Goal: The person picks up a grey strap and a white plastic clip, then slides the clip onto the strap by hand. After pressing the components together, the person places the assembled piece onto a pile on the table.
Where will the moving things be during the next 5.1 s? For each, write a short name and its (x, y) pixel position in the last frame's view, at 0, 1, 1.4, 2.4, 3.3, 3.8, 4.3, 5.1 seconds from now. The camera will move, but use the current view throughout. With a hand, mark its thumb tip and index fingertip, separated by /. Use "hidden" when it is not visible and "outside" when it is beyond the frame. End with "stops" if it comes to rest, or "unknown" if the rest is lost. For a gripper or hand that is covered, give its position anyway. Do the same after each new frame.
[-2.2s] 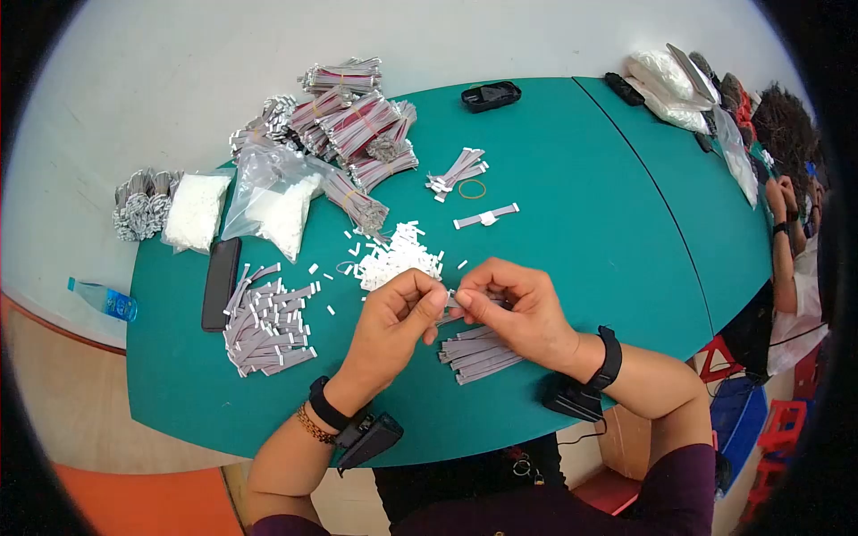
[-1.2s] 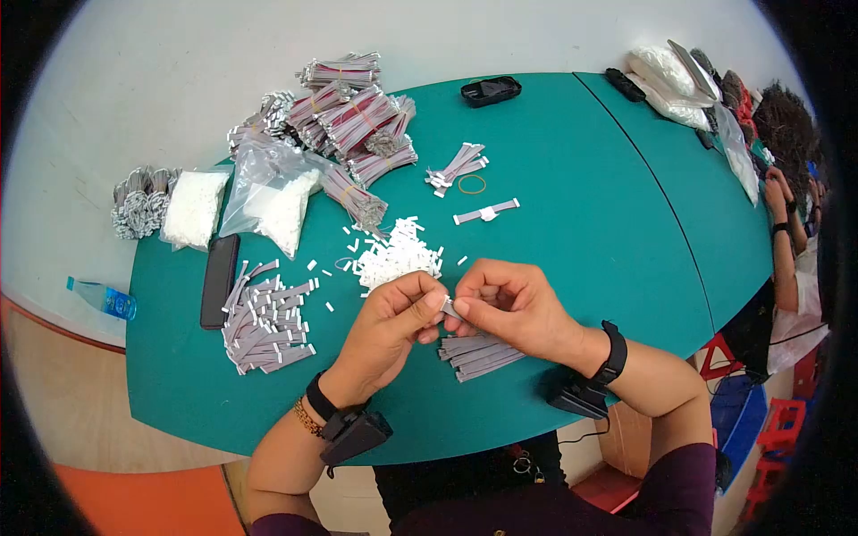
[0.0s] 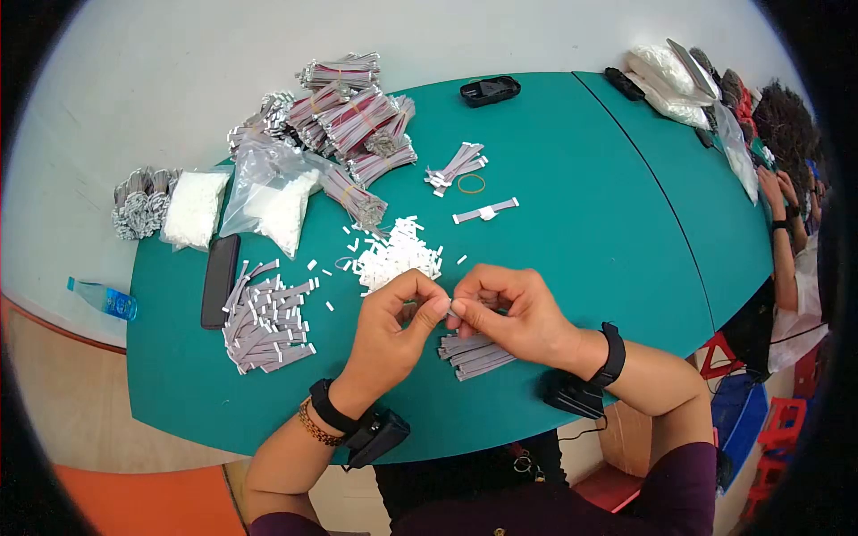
grey ribbon strap: (453, 310) (479, 269) (460, 304) (460, 309) (458, 289) (473, 275) (472, 276) (469, 283)
left hand: (449, 301)/(443, 307) (464, 317)/(457, 304) (441, 293)/(442, 287) (442, 292)/(441, 290) (442, 294)/(445, 289) (396, 292)/(400, 280) (397, 284)/(396, 274) (449, 306)/(446, 297)
right hand: (458, 307)/(461, 312) (478, 256)/(475, 262) (456, 297)/(456, 303) (455, 303)/(454, 308) (457, 293)/(459, 300) (465, 282)/(470, 289) (464, 285)/(470, 291) (463, 289)/(463, 295)

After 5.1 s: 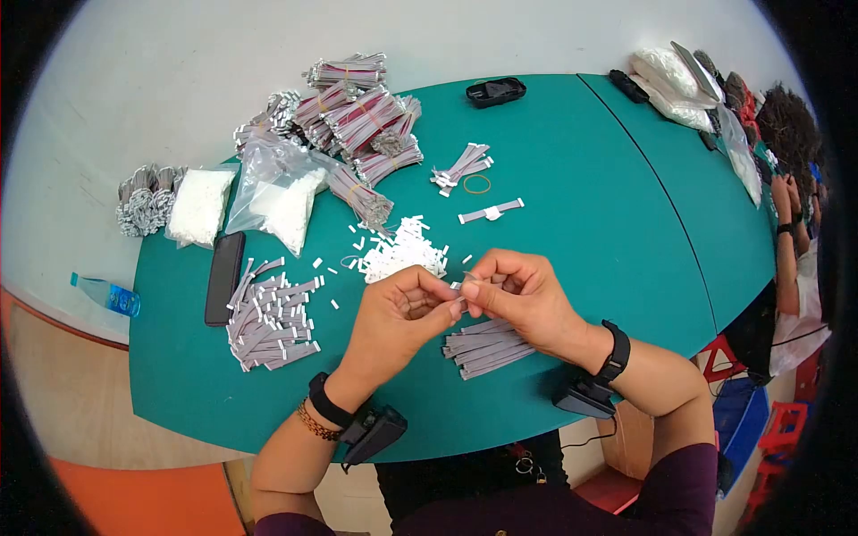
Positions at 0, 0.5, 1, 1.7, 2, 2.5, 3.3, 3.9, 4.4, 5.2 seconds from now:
left hand: (455, 304)/(452, 296) (441, 283)/(444, 276) (439, 286)/(450, 273) (444, 289)/(451, 277) (445, 292)/(451, 280) (445, 290)/(453, 277) (448, 294)/(454, 281) (451, 300)/(454, 278) (452, 304)/(456, 285) (453, 297)/(457, 279)
right hand: (469, 288)/(469, 293) (469, 288)/(472, 294) (466, 296)/(470, 301) (468, 294)/(470, 300) (467, 293)/(473, 300) (467, 298)/(473, 301) (468, 296)/(476, 305) (470, 294)/(478, 305) (468, 299)/(471, 311) (470, 288)/(468, 309)

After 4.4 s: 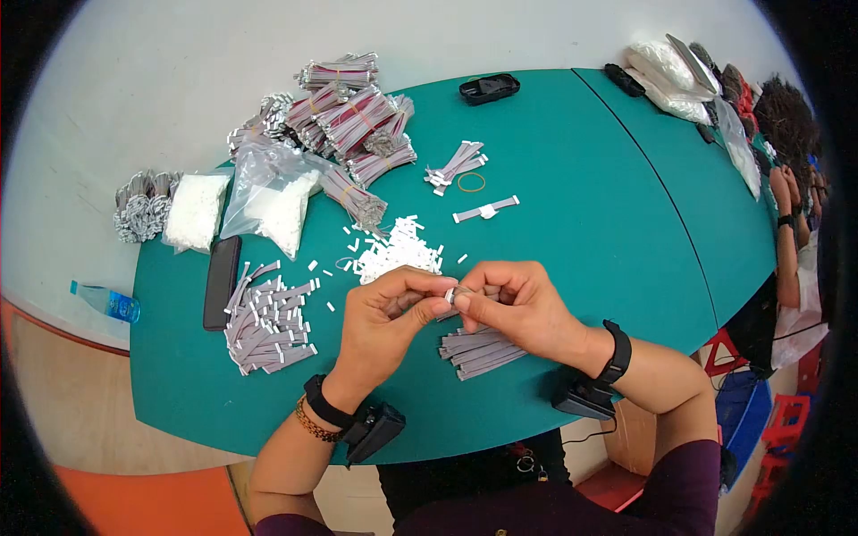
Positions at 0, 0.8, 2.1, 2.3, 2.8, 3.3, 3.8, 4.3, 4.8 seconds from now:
left hand: (445, 305)/(449, 286) (446, 298)/(450, 280) (446, 292)/(446, 288) (446, 292)/(447, 288) (444, 291)/(443, 288) (442, 289)/(444, 286) (438, 281)/(450, 289) (436, 283)/(444, 301) (439, 284)/(439, 305)
right hand: (461, 300)/(465, 313) (463, 290)/(462, 310) (463, 293)/(456, 307) (464, 292)/(458, 306) (461, 295)/(456, 304) (460, 293)/(460, 298) (465, 287)/(468, 294) (462, 292)/(464, 299) (460, 301)/(463, 307)

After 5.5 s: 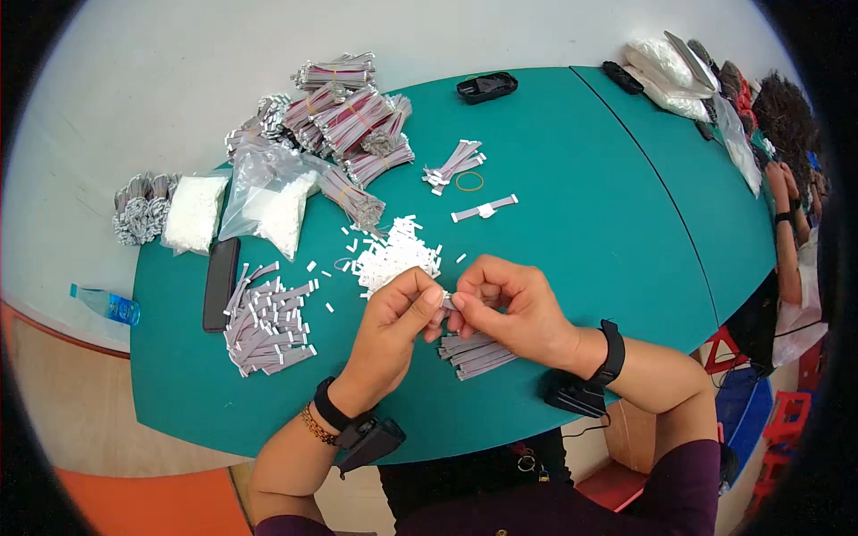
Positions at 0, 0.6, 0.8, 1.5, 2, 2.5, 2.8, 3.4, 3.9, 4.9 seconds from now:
grey ribbon strap: (450, 303) (451, 305) (450, 306) (444, 296) (426, 264) (348, 264) (249, 331) hidden hidden hidden
grey ribbon strap: hidden hidden hidden (458, 315) (458, 315) (458, 315) (458, 315) (458, 315) (449, 312) (453, 241)
left hand: (436, 289)/(439, 308) (439, 290)/(439, 310) (442, 293)/(439, 310) (436, 284)/(435, 294) (385, 258)/(386, 263) (294, 258)/(297, 252) (221, 330)/(223, 327) (349, 299)/(346, 285) (371, 293)/(366, 283) (397, 254)/(402, 237)
right hand: (458, 303)/(465, 305) (459, 305)/(466, 307) (457, 306)/(464, 310) (454, 300)/(455, 300) (467, 267)/(466, 271) (467, 310)/(470, 295) (474, 319)/(477, 305) (472, 313)/(474, 301) (467, 308)/(466, 299) (448, 236)/(442, 242)

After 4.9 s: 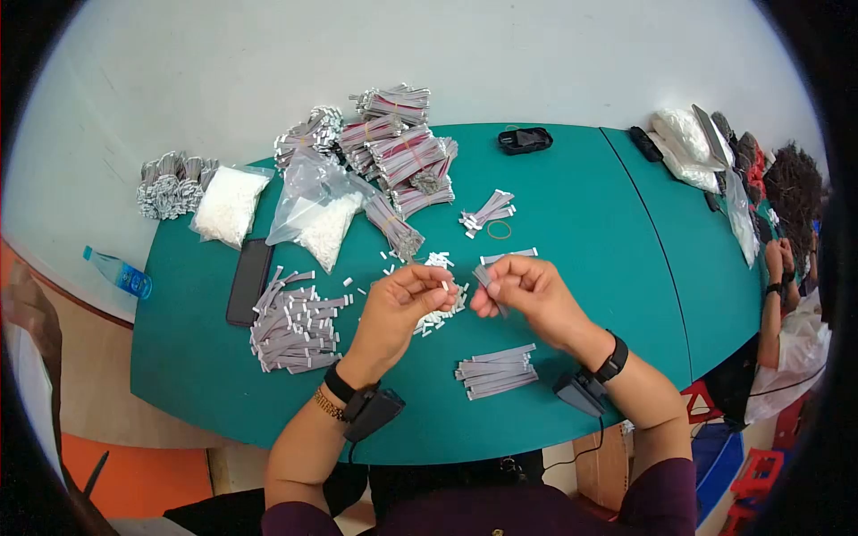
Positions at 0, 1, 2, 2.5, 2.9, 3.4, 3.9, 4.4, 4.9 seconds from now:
grey ribbon strap: (491, 289) (484, 314) (478, 316) (477, 321) (482, 324) (476, 320) stops
left hand: (444, 293)/(449, 279) (457, 315)/(461, 307) (465, 321)/(466, 314) stops
right hand: (490, 287)/(483, 289) (486, 313)/(482, 314) (487, 316)/(481, 319) (480, 323)/(475, 325) (483, 318)/(475, 322) (481, 322)/(475, 327) (480, 324)/(475, 330) (482, 318)/(476, 323) (477, 323)/(476, 329)

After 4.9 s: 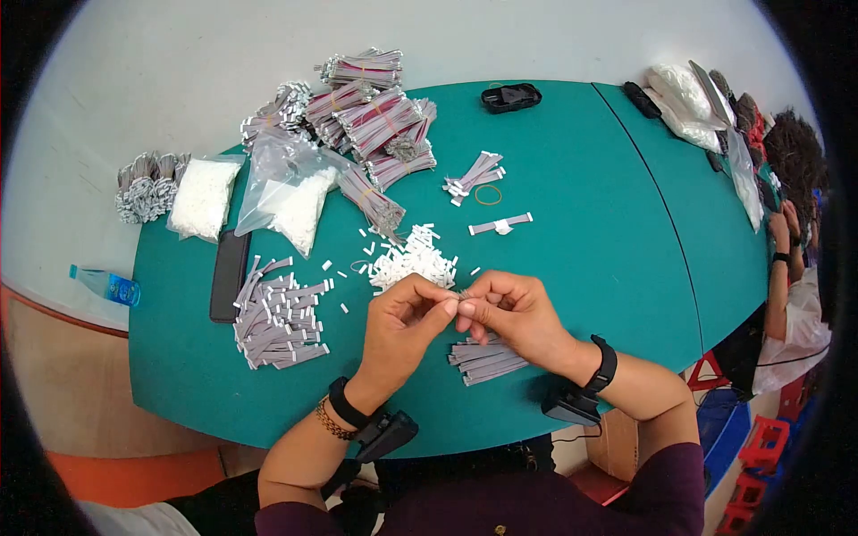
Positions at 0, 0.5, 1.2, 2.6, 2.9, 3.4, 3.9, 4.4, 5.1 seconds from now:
grey ribbon strap: (464, 299) (476, 292) (492, 267) (479, 296) stops
white plastic clip: hidden (463, 298) (477, 269) (466, 302) stops
left hand: (453, 305)/(452, 300) (444, 296)/(450, 290) (454, 304)/(459, 292) (449, 302)/(460, 284) (452, 301)/(463, 284) (454, 305)/(461, 291) stops
right hand: (465, 306)/(465, 312) (477, 299)/(480, 306) (490, 272)/(492, 280) (479, 302)/(485, 307) (474, 309)/(483, 314) stops

